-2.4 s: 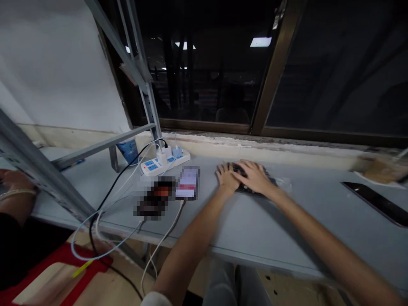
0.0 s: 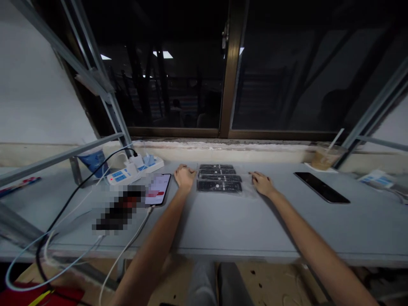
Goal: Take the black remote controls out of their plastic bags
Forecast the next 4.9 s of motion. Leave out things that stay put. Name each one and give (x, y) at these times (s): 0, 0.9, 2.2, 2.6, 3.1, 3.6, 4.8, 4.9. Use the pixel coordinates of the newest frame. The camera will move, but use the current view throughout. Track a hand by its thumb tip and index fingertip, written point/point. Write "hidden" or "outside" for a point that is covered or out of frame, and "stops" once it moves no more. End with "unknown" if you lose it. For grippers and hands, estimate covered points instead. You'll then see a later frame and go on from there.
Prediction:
black remote control: (219, 186) (217, 182) (207, 181) (211, 183) (215, 179) (214, 179) (221, 183) (222, 184)
black remote control: (220, 178) (218, 174) (198, 172) stops
clear plastic bag: (224, 186) (223, 182) (213, 180) (217, 182) (220, 179) (219, 179) (215, 182) (215, 183)
clear plastic bag: (224, 178) (223, 175) (201, 171) stops
left hand: (195, 170)/(193, 172) (231, 186)/(219, 169) (222, 184)/(222, 179) (228, 185)/(218, 178) (230, 182)/(221, 173) (227, 185)/(224, 175) (225, 180)/(221, 173) (225, 181)/(221, 173)
right hand: (253, 178)/(248, 174) (254, 171)/(252, 167) (238, 179)/(234, 178) (241, 174)/(237, 179) (238, 175)/(235, 178) (236, 177)/(234, 180) (235, 180)/(236, 187) (235, 180)/(237, 184)

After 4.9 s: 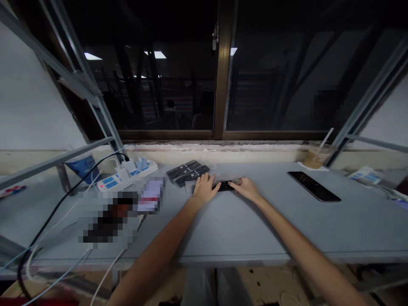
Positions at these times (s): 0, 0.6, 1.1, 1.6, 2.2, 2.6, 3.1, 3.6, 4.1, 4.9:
black remote control: (193, 175) (193, 175) (194, 175) (193, 175) (194, 174) (209, 174) (209, 177) (212, 177) (218, 171) (226, 175)
clear plastic bag: (210, 186) (209, 184) (248, 167) (245, 176) (260, 180) stops
clear plastic bag: (196, 174) (196, 174) (197, 174) (197, 175) (198, 173) (215, 173) (218, 176) (217, 177) (218, 171) (206, 171)
left hand: (219, 183)/(216, 176) (219, 182)/(219, 180) (197, 173)/(194, 168) (198, 179)/(191, 173) (196, 178)/(195, 169) (207, 181)/(209, 171) (215, 182)/(211, 172) (216, 183)/(213, 172) (207, 177)/(207, 167) (203, 175)/(204, 177)
right hand: (229, 183)/(232, 186) (226, 184)/(222, 180) (267, 169)/(262, 160) (249, 180)/(250, 180) (244, 176)/(240, 171) (240, 172)/(236, 170) (242, 170)/(234, 178) (236, 175)/(233, 180) (241, 169)/(237, 169) (243, 171)/(241, 172)

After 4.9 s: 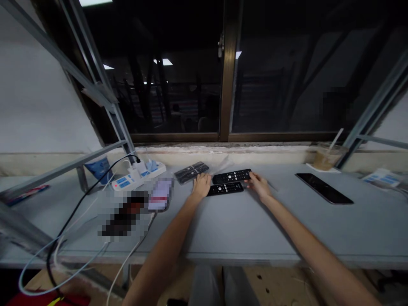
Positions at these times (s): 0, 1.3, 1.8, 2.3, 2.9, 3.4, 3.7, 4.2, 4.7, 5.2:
black remote control: (232, 176) (221, 181) stops
black remote control: (194, 173) (194, 173) (195, 173) (194, 173) (214, 169) (230, 174) (228, 175) (223, 176) (221, 177) (224, 179)
clear plastic bag: (213, 172) (228, 172) (265, 167) (263, 172) hidden hidden hidden hidden hidden hidden
clear plastic bag: (196, 173) (196, 173) (198, 172) (197, 171) (219, 167) (239, 171) (235, 174) (230, 176) (228, 177) (231, 179)
left hand: (209, 176)/(210, 178) (215, 175)/(215, 165) (198, 176)/(199, 173) (195, 178)/(194, 171) (209, 176)/(211, 164) (221, 181)/(224, 171) (221, 182)/(221, 169) (218, 183)/(219, 172) (212, 183)/(215, 175) (223, 186)/(218, 176)
right hand: (249, 172)/(248, 173) (243, 176)/(236, 174) (274, 173)/(273, 167) (263, 180)/(260, 174) (254, 173)/(252, 169) (257, 168)/(249, 169) (249, 172)/(243, 175) (246, 173)/(240, 173) (245, 174)/(238, 173) (245, 173)/(241, 181)

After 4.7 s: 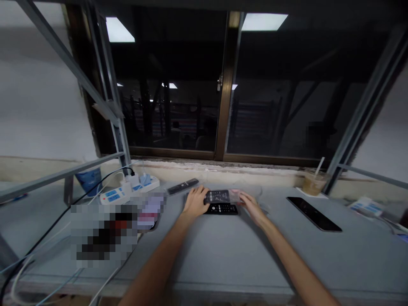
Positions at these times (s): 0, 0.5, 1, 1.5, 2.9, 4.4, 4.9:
black remote control: (215, 196) (218, 198) (219, 199) (217, 198) (249, 207) (216, 192) (216, 192)
clear plastic bag: (222, 196) (224, 199) (224, 199) (222, 198) (204, 179) (221, 179) (222, 181)
left hand: (206, 202)/(209, 194) (217, 206)/(212, 195) (218, 206)/(215, 195) (216, 205)/(213, 194) (196, 189)/(196, 191) (202, 189)/(203, 183) (207, 190)/(207, 182)
right hand: (239, 195)/(232, 193) (238, 193)/(235, 202) (235, 197)/(232, 199) (236, 198)/(232, 198) (260, 190)/(256, 194) (237, 181)/(234, 181) (270, 191)/(268, 185)

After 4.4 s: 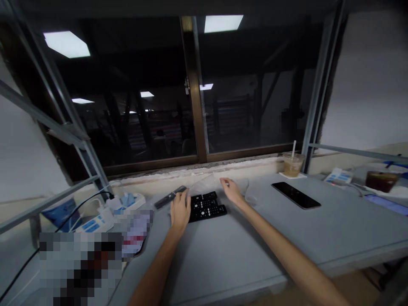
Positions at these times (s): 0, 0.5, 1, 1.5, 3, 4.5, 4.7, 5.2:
clear plastic bag: (205, 183) (205, 185) (220, 196) (211, 195) (230, 179) (246, 193) stops
left hand: (188, 196)/(189, 190) (192, 197)/(192, 188) (202, 201)/(205, 195) (198, 199)/(199, 196) (198, 198)/(196, 190) (174, 206)/(171, 200) (174, 205)/(168, 203) (176, 205)/(169, 204)
right hand: (221, 180)/(219, 181) (254, 183)/(253, 178) (240, 192)/(237, 191) (244, 185)/(241, 181) (245, 184)/(237, 180) (236, 194)/(232, 191) (236, 193)/(232, 193) (235, 203)/(224, 206)

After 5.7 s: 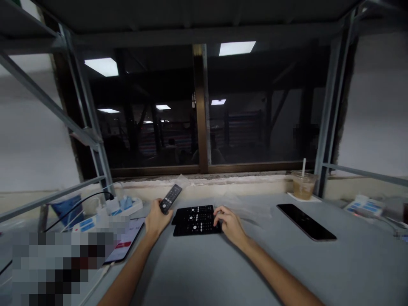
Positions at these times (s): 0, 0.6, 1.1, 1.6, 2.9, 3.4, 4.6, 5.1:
black remote control: (170, 197) (184, 208) (181, 211) (188, 216) (194, 219) (197, 221) (226, 204) (212, 207)
clear plastic bag: (173, 193) (190, 206) (187, 209) (195, 214) (202, 217) (203, 220) (199, 208) (204, 220)
left hand: (168, 209)/(163, 201) (179, 217)/(180, 207) (177, 220)/(176, 213) (186, 221)/(188, 213) (201, 225)/(199, 211) (202, 226)/(201, 210) (193, 213)/(194, 205) (197, 222)/(199, 219)
right hand: (226, 224)/(214, 228) (229, 218)/(217, 213) (225, 215)/(217, 213) (219, 212)/(216, 212) (223, 205)/(216, 213) (217, 214)/(215, 220) (241, 201)/(239, 199) (230, 206)/(229, 205)

